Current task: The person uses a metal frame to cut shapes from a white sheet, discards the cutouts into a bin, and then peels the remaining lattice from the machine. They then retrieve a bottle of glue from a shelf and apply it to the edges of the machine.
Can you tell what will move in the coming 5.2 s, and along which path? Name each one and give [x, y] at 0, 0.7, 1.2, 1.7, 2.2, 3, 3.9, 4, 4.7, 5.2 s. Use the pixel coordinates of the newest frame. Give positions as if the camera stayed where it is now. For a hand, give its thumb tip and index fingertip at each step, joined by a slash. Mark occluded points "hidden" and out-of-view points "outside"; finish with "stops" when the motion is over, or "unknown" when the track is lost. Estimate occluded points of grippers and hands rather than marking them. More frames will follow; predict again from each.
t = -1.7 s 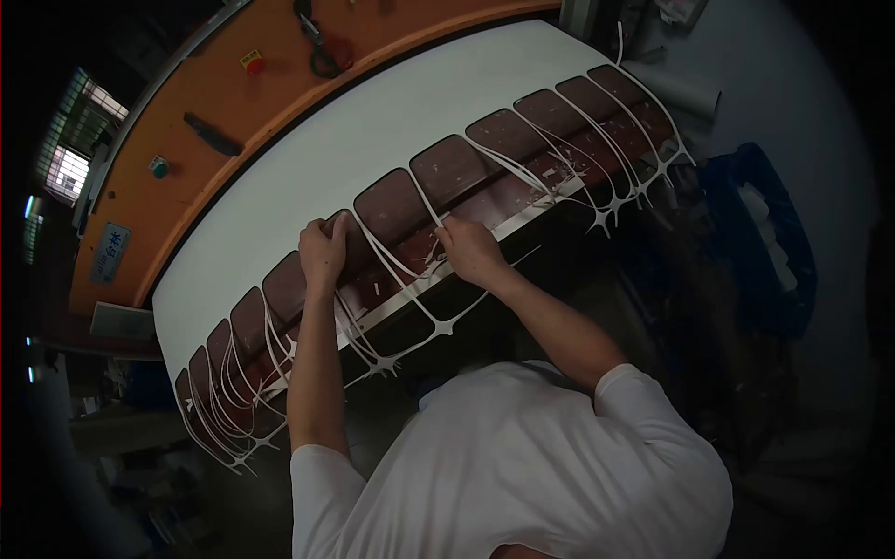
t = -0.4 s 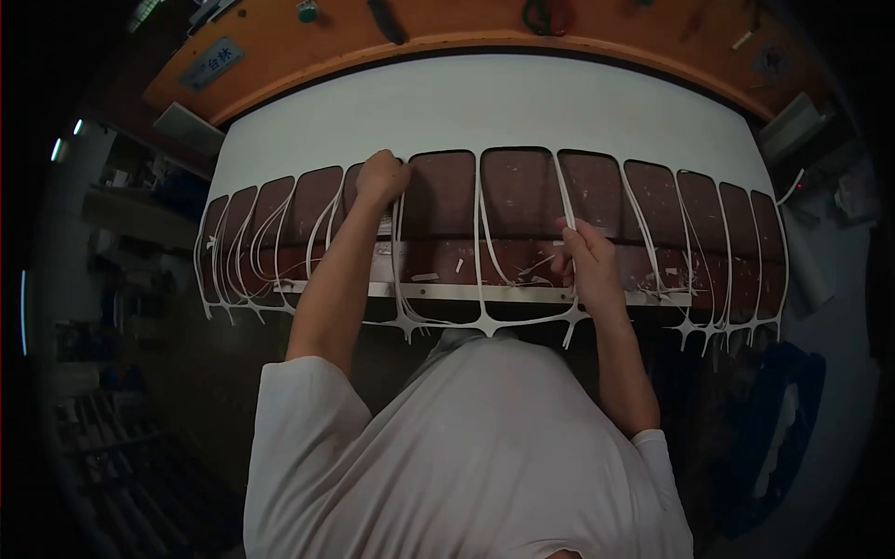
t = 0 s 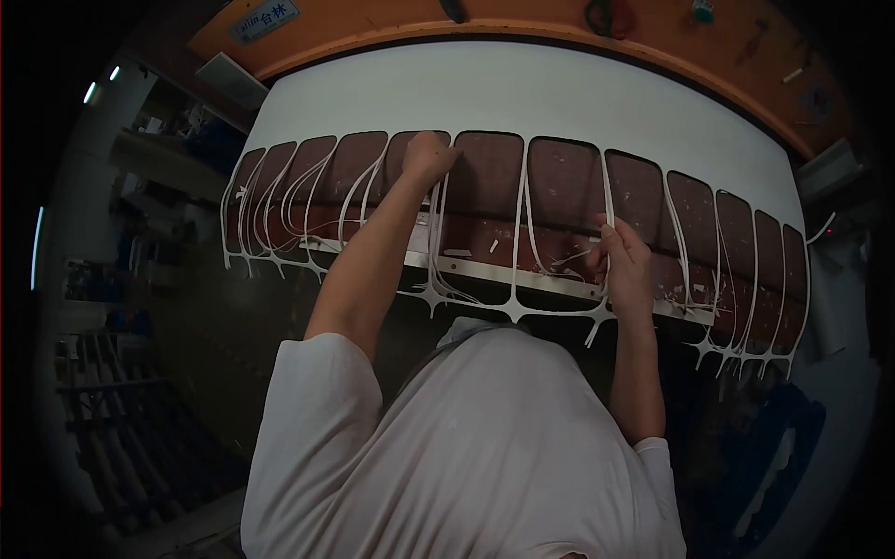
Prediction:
white sheet with cut-out lattice edge: [523, 133] [609, 146] [599, 120] [597, 107] [589, 183] [516, 204] [600, 220] [599, 219] [602, 222] [605, 215]
left hand: [457, 155]/[440, 156] [453, 136]/[443, 151] [454, 106]/[459, 115] [460, 88]/[466, 99] [434, 161]/[438, 176] [438, 196]/[444, 215] [445, 193]/[442, 220] [437, 194]/[434, 220] [441, 200]/[428, 217] [445, 192]/[431, 210]
right hand: [606, 226]/[595, 219] [717, 206]/[732, 205] [704, 174]/[716, 184] [707, 145]/[706, 158] [715, 231]/[709, 243] [719, 260]/[711, 270] [721, 256]/[717, 271] [721, 255]/[715, 271] [720, 276]/[717, 280] [721, 276]/[717, 278]

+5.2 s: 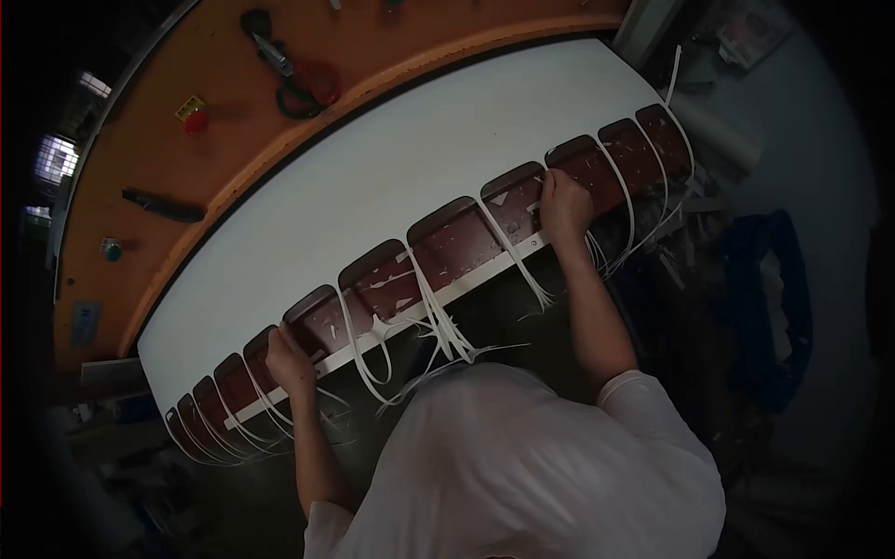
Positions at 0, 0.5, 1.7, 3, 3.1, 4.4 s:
white sheet with cut-out lattice edge: [397, 232] [395, 236] [340, 267] [405, 237] stops
right hand: [550, 173]/[550, 175] [546, 175]/[546, 176] [553, 163]/[557, 156] [553, 183]/[551, 186] stops

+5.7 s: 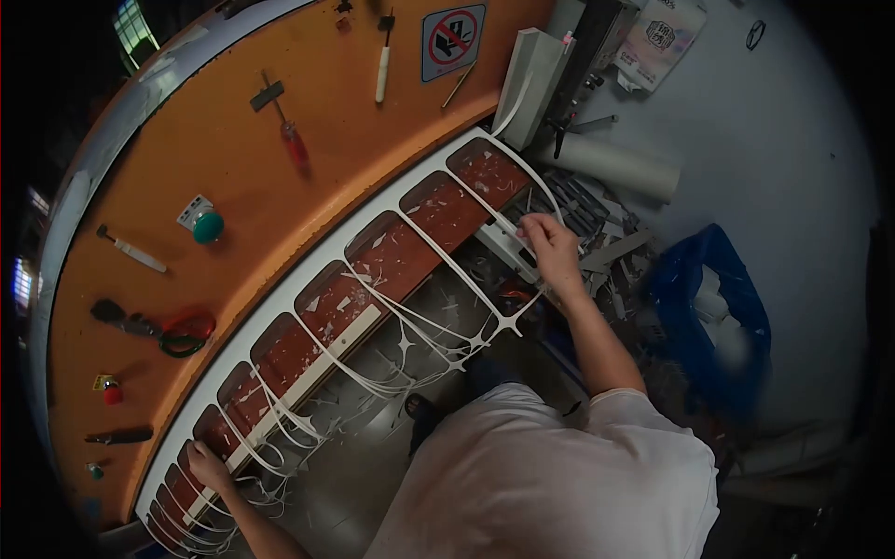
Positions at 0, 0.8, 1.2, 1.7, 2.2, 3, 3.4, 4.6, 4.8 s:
white sheet with cut-out lattice edge: [252, 355] [238, 380] [242, 369] [252, 359] stops
left hand: [195, 440]/[202, 446] [192, 437]/[195, 443] [194, 445]/[197, 447] [195, 443]/[199, 447] [194, 444]/[199, 448] [194, 444]/[198, 447] [193, 444]/[197, 447] [210, 471]/[204, 474] [292, 488]/[281, 491]
right hand: [529, 221]/[524, 221] [597, 102]/[602, 99] [557, 92]/[563, 90] [512, 114]/[517, 113] [504, 128]/[508, 129] [514, 137]/[518, 140] [543, 138]/[543, 142] [516, 161]/[522, 160] [515, 158]/[517, 166]

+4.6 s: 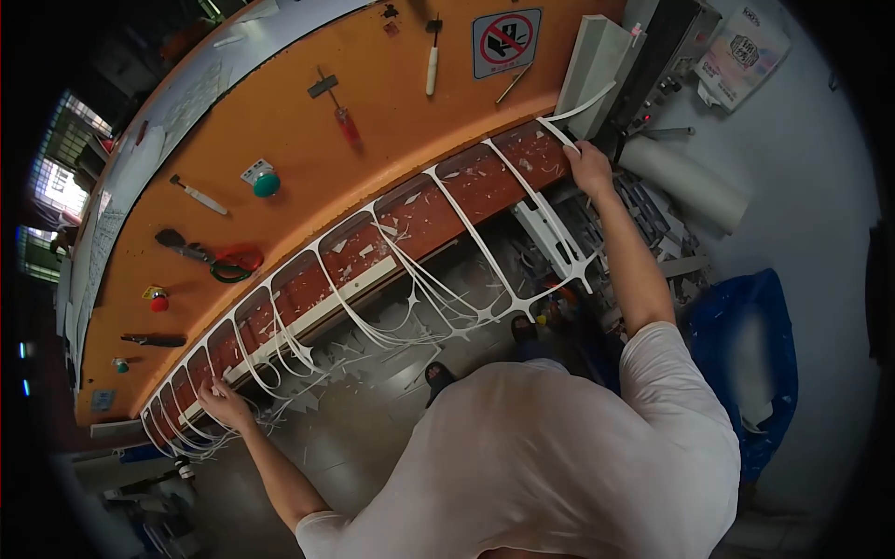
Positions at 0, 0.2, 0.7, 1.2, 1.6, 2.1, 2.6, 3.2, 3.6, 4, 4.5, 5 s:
white sheet with cut-out lattice edge: [268, 282] [273, 279] [270, 289] [255, 311] stops
left hand: [213, 377]/[207, 379] [280, 409]/[271, 409] [456, 443]/[454, 444] [444, 532]/[446, 531] outside outside outside outside outside outside outside outside
right hand: [567, 147]/[576, 148] [567, 144]/[569, 153] [632, 210]/[636, 224] [533, 403]/[541, 399] [373, 476]/[380, 471] [305, 553]/[307, 549] outside outside outside unknown

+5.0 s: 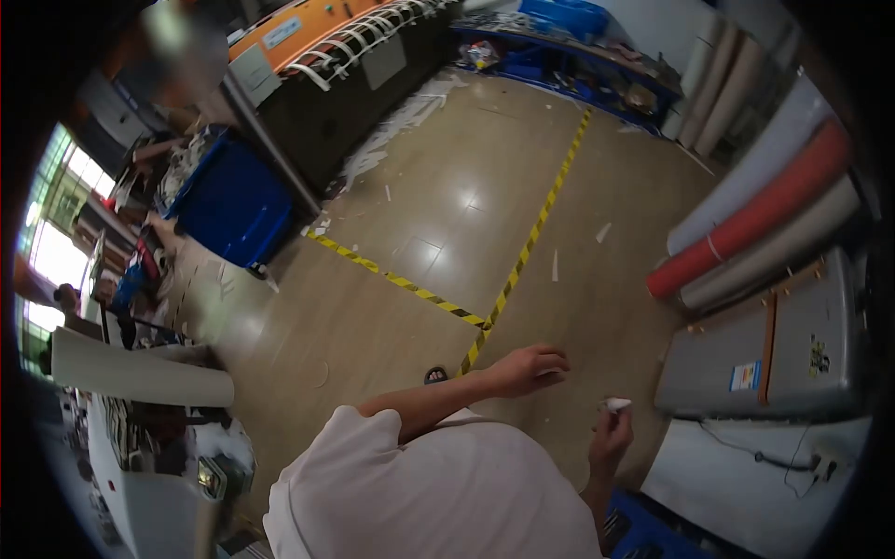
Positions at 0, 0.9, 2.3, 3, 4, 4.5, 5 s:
small white glue bottle: [617, 405] [316, 105] [282, 65] stops
left hand: [560, 381]/[564, 371] [309, 98]/[314, 99] [232, 175]/[232, 178] [227, 222]/[227, 227] stops
right hand: [606, 410]/[609, 400] [321, 110]/[319, 114] [281, 67]/[286, 65] stops

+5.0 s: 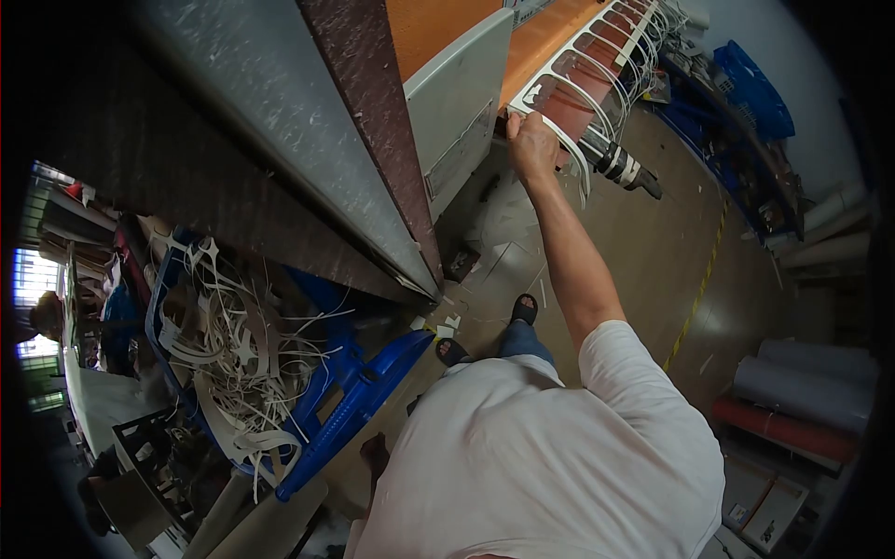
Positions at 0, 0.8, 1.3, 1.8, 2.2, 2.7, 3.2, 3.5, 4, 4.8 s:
small white glue bottle: [519, 119] [517, 119] [521, 124] [522, 116] [517, 115] [549, 126] [695, 167] [718, 155] [717, 85] [673, 23]
left hand: [375, 439]/[376, 445] [379, 439]/[379, 446] [382, 439]/[382, 447] [384, 438]/[383, 445] [389, 437]/[389, 445] [415, 425]/[412, 434] [511, 342]/[502, 350] [549, 292]/[537, 305] [594, 266]/[583, 271] [663, 202]/[660, 211]
right hand: [511, 115]/[523, 124] [510, 115]/[524, 125] [517, 122]/[530, 124] [516, 118]/[532, 119] [511, 118]/[527, 121] [554, 127]/[552, 126] [704, 174]/[691, 168] [726, 162]/[714, 155] [724, 88]/[713, 83] [679, 24]/[672, 25]

